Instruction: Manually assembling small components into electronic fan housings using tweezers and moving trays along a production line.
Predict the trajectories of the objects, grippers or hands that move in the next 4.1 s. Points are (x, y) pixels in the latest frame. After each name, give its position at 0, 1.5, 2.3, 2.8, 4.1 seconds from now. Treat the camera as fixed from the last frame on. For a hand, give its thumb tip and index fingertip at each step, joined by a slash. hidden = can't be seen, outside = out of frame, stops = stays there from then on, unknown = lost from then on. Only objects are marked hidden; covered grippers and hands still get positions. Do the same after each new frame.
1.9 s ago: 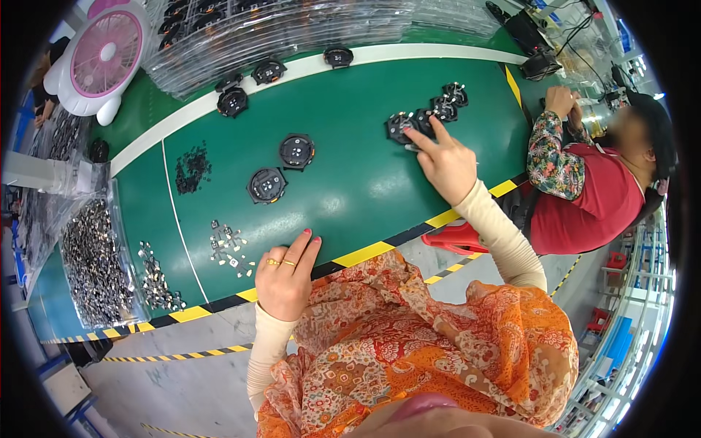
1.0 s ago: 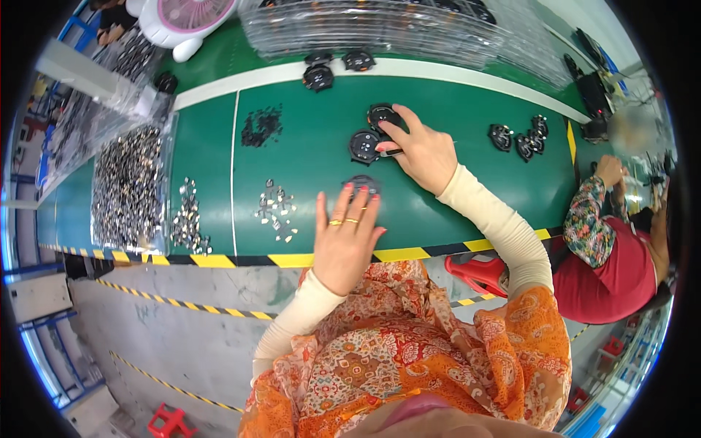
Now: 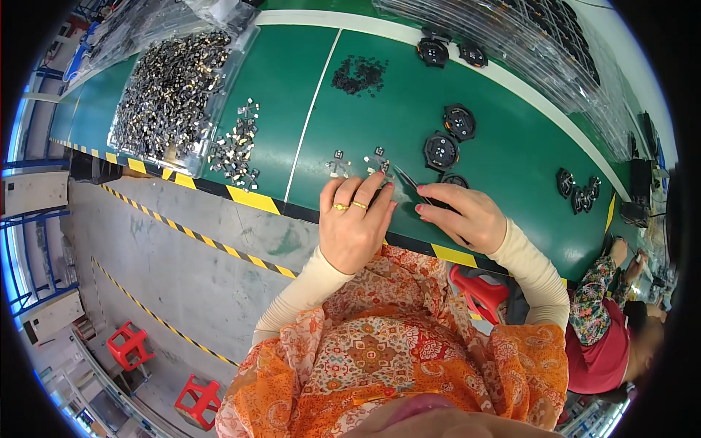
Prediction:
metal tweezers: (410, 182) (505, 218) (492, 224) (491, 222) (460, 137)
round black housing: (452, 185) (447, 215) (445, 219) (443, 218) (561, 175)
small flex cable component: (386, 169) (474, 190) (448, 215) (448, 213) hidden
left hand: (385, 204)/(388, 186) (426, 242)/(444, 222) (423, 242)/(438, 231) (416, 241)/(440, 234) (431, 216)/(441, 186)
right hand: (429, 220)/(421, 208) (510, 216)/(508, 208) (494, 219)/(506, 217) (493, 217)/(505, 217) (467, 142)/(459, 116)

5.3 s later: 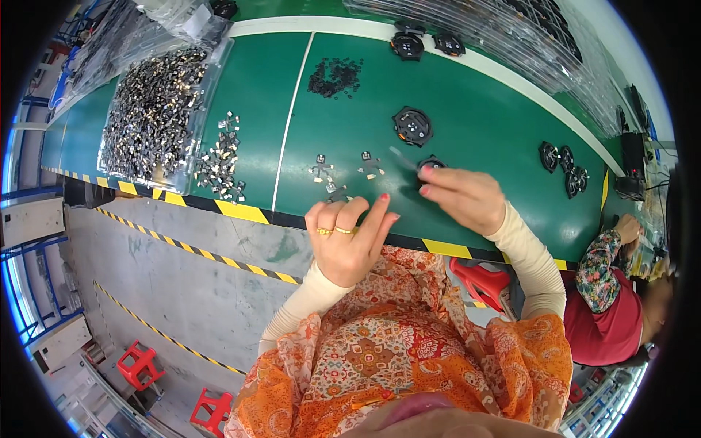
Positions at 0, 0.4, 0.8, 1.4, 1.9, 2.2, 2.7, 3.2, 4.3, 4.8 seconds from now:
metal tweezers: (407, 163) (392, 174) (431, 151) (487, 173) (489, 176) (481, 186) (478, 175) (474, 177) (510, 139) (494, 121)
round black housing: (432, 169) (432, 169) (432, 169) (423, 192) (426, 192) (429, 203) (427, 205) (425, 205) (543, 159) (543, 159)
round black housing: (406, 46) (406, 46) (406, 46) (406, 46) (406, 46) (406, 46) (406, 46) (406, 46) (406, 46) (418, 76)
round black housing: (449, 45) (449, 45) (449, 45) (449, 45) (449, 45) (449, 45) (449, 45) (449, 45) (449, 45) (444, 67)
small flex cable component: (370, 165) (369, 162) (411, 135) (454, 167) (459, 173) (448, 199) (443, 200) (441, 199) hidden hidden
left hand: (388, 216)/(384, 199) (373, 186)/(368, 173) (410, 212)/(400, 192) (432, 221)/(438, 190) (416, 222)/(426, 200) (399, 231)/(424, 215) (399, 230)/(421, 216) (403, 236)/(422, 219) (398, 229)/(422, 214) (399, 225)/(423, 213)
right hand: (437, 196)/(424, 187) (429, 209)/(410, 195) (452, 190)/(439, 179) (490, 171)/(491, 164) (490, 174)/(495, 167) (481, 181)/(494, 172) (476, 170)/(486, 161) (473, 170)/(484, 162) (518, 147)/(514, 112) (436, 100)/(411, 78)

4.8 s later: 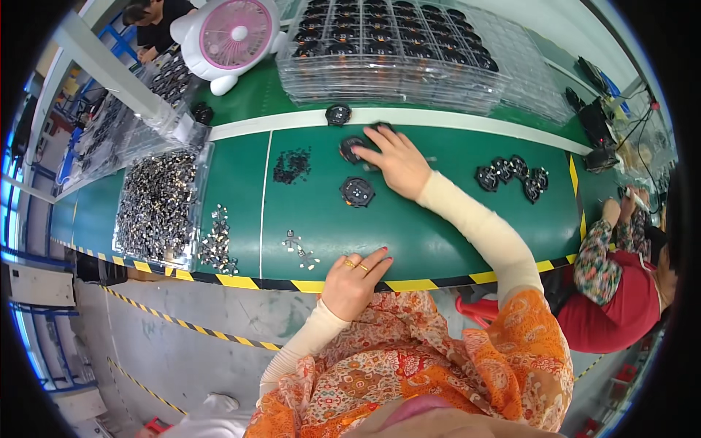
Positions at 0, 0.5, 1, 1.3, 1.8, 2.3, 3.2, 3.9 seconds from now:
metal tweezers: (434, 162) (418, 153) (373, 215) (340, 258) (368, 226) (444, 234) (441, 241) (435, 242)
round black housing: (353, 149) (375, 216) (375, 216) (375, 216) (375, 216) (386, 250) (393, 261) (392, 259)
round black housing: (380, 131) (394, 163) (408, 198) stops
round black housing: (338, 114) (344, 133) (347, 173) stops
small flex cable component: (307, 258) (307, 258) (307, 258) (310, 260) (340, 224) (407, 225) (396, 255) (395, 254)
left hand: (369, 276)/(386, 260) (367, 277)/(386, 260) (333, 279)/(330, 264) (322, 277)/(320, 264) (348, 285)/(334, 269) (379, 277)/(390, 263) (377, 288)/(388, 272) (376, 289)/(394, 276)
right hand: (381, 162)/(356, 150) (370, 158)/(347, 142) (382, 258)/(371, 240) (376, 276)/(354, 272) (398, 246)/(383, 244) (455, 235)/(448, 226) (447, 233)/(455, 226) (440, 232)/(451, 227)

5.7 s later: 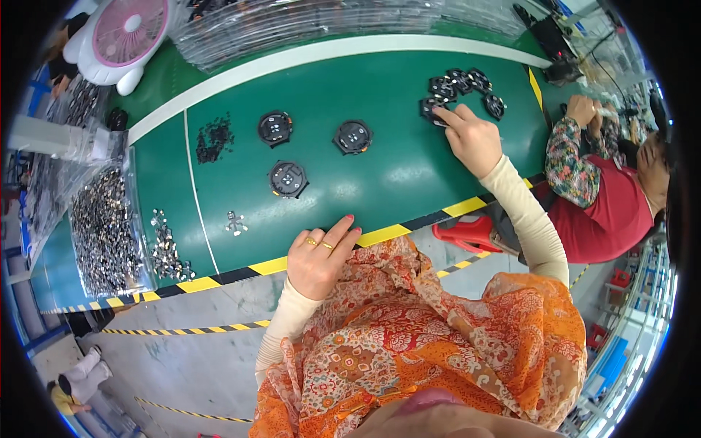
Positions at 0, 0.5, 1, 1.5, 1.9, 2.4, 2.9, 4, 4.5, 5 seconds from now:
metal tweezers: (440, 124) (386, 171) (321, 227) (383, 168) (395, 172) (383, 177) (378, 179) (422, 136) (417, 139) (413, 143)
round black housing: (287, 180) (287, 180) (287, 180) (296, 176) (331, 209) (333, 214) (332, 213) (413, 118) (420, 122) (486, 99)
round black housing: (434, 108) (444, 103) (444, 103) (444, 103) (444, 103) (444, 103) (444, 103) (444, 103) (456, 111) (509, 106)
small flex cable component: (234, 223) (260, 223) (287, 229) (327, 157) (344, 175) (335, 206) (334, 205) hidden hidden hidden
left hand: (338, 245)/(352, 230) (274, 238)/(262, 221) (304, 245)/(296, 232) (325, 197)/(312, 178) (338, 236)/(340, 212) (331, 243)/(336, 227) (331, 245)/(337, 227) (325, 248)/(336, 227) (318, 247)/(334, 230) (316, 242)/(331, 231)
right hand: (447, 133)/(431, 114) (356, 201)/(338, 179) (362, 249)/(339, 244) (394, 177)/(380, 170) (400, 168)/(399, 160) (385, 167)/(394, 156) (381, 167)/(391, 158) (434, 142)/(418, 122) (418, 151)/(426, 120) (474, 113)/(483, 97)

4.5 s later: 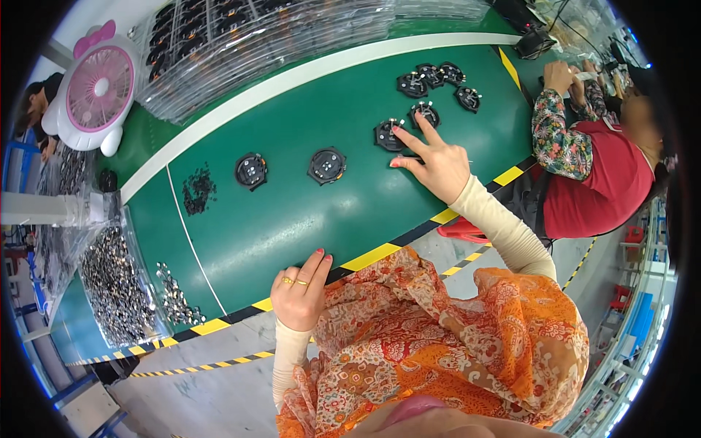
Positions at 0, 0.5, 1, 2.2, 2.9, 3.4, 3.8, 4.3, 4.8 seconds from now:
metal tweezers: (392, 151) (388, 156) (384, 161) (299, 131) hidden hidden hidden (296, 156) (170, 255)
round black housing: (390, 135) (457, 93) stops
round black housing: (425, 115) (481, 94) (481, 90) hidden hidden hidden hidden hidden hidden
round black housing: (326, 165) (326, 165) (326, 165) (290, 103) hidden hidden hidden (283, 114) (283, 114)
round black housing: (251, 171) (251, 171) (251, 171) (257, 118) (259, 119) (262, 113) (257, 117) (252, 130) (252, 130)
left hand: (314, 277)/(325, 258) (311, 272)/(323, 260) (312, 272)/(322, 255) (488, 303)/(496, 292) (482, 300)/(487, 286) (480, 304)/(485, 290) (486, 307)/(488, 293) (192, 269)/(177, 271) (242, 272)/(233, 264)
right hand: (396, 162)/(397, 129) (448, 109)/(454, 91) (372, 155)/(365, 129) (291, 127)/(269, 121) (288, 122)/(272, 117) (294, 114)/(275, 113) (290, 117)/(272, 115) (279, 153)/(262, 148) (174, 256)/(164, 257)

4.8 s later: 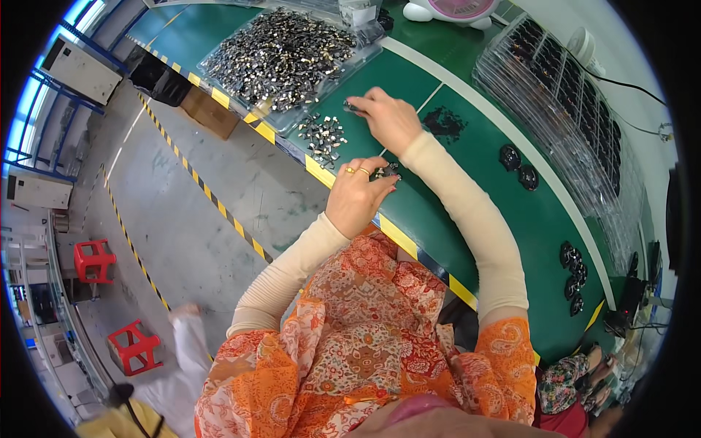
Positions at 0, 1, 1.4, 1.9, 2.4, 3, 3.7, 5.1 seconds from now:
metal tweezers: (359, 109) (429, 225) (448, 225) (455, 221) (476, 202) (461, 181) (454, 171) (475, 171)
small flex cable component: (349, 106) (447, 189) (447, 189) (447, 189) (447, 189) (449, 188) (442, 173) (440, 195)
small flex cable component: (389, 171) (422, 199) (436, 205) (442, 219) (468, 217) stops
small flex cable component: hidden (407, 199) (401, 201) (412, 205) (421, 208) (421, 208) (421, 208) hidden
left hand: (389, 190)/(394, 179) (401, 214)/(399, 201) (404, 211)/(400, 200) (412, 178)/(414, 172) (406, 211)/(414, 198) (385, 178)/(394, 170) (402, 179)/(398, 170) (427, 212)/(435, 193)
right hand: (361, 114)/(354, 104) (422, 215)/(423, 206) (440, 220)/(443, 210) (446, 222)/(451, 216) (464, 209)/(461, 201) (457, 182)/(452, 174) (455, 174)/(449, 165) (465, 172)/(463, 160)

